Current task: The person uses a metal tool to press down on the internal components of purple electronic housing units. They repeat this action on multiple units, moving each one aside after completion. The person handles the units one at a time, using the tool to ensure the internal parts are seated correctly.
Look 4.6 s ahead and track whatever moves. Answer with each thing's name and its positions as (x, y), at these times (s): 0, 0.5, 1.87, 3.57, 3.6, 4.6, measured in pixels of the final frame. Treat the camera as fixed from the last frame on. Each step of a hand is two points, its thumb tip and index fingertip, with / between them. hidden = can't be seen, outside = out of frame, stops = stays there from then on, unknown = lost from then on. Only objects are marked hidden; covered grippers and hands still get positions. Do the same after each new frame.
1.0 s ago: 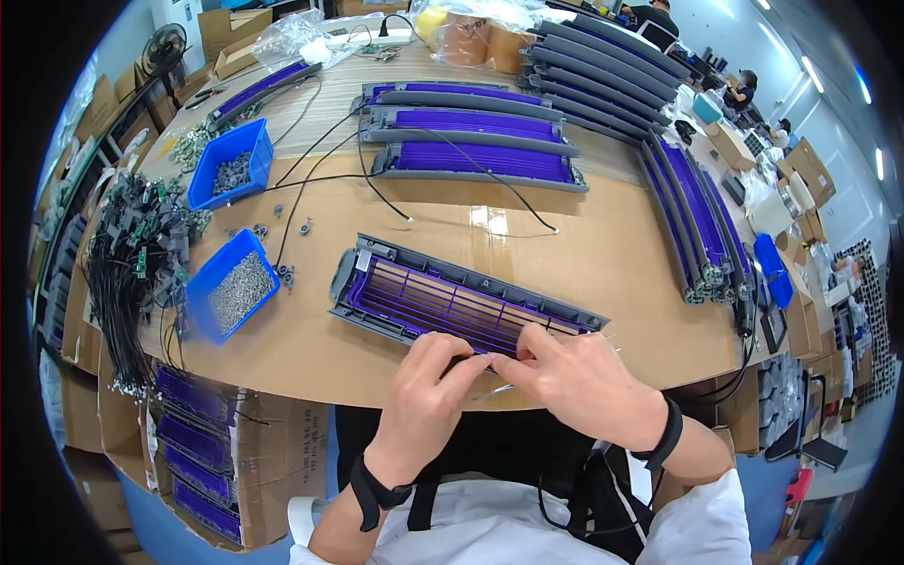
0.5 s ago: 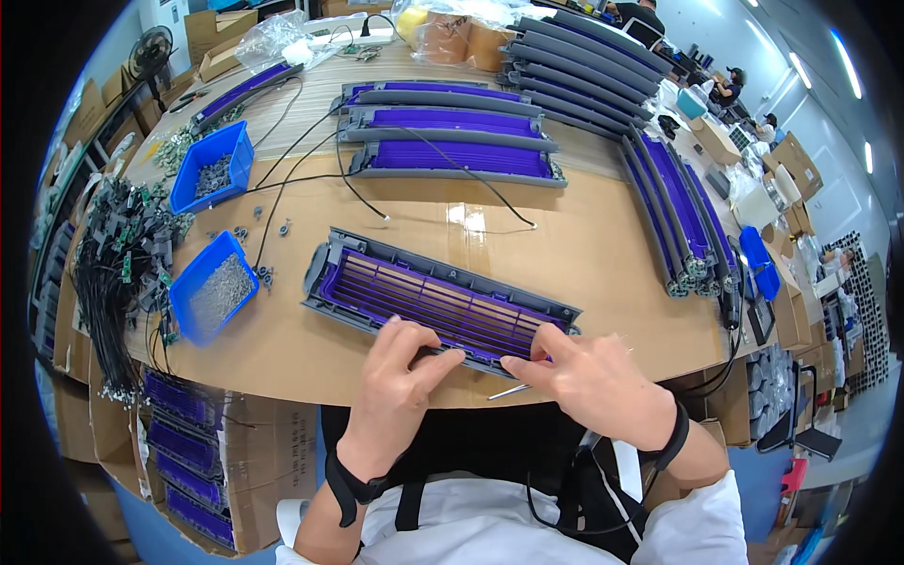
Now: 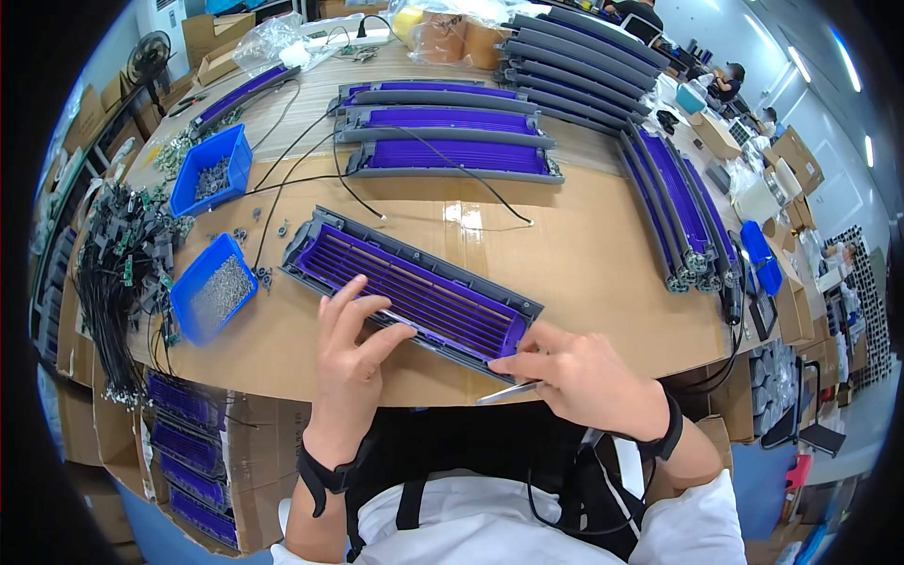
purple and gray slatted housing unit: (412, 297) (408, 290) (404, 281) stops
thin metal tool: (511, 391) (549, 342) (475, 411) (484, 357) (484, 358) hidden
left hand: (384, 340)/(406, 329) (494, 393)/(484, 365) (466, 398)/(454, 381) (465, 391)/(466, 381) (465, 391)/(466, 381) (462, 398)/(471, 376)
right hand: (531, 380)/(506, 365) (534, 366)/(535, 369) (504, 388)/(491, 384) (492, 363)/(486, 354) (491, 364)/(486, 354) (523, 402)/(496, 347)

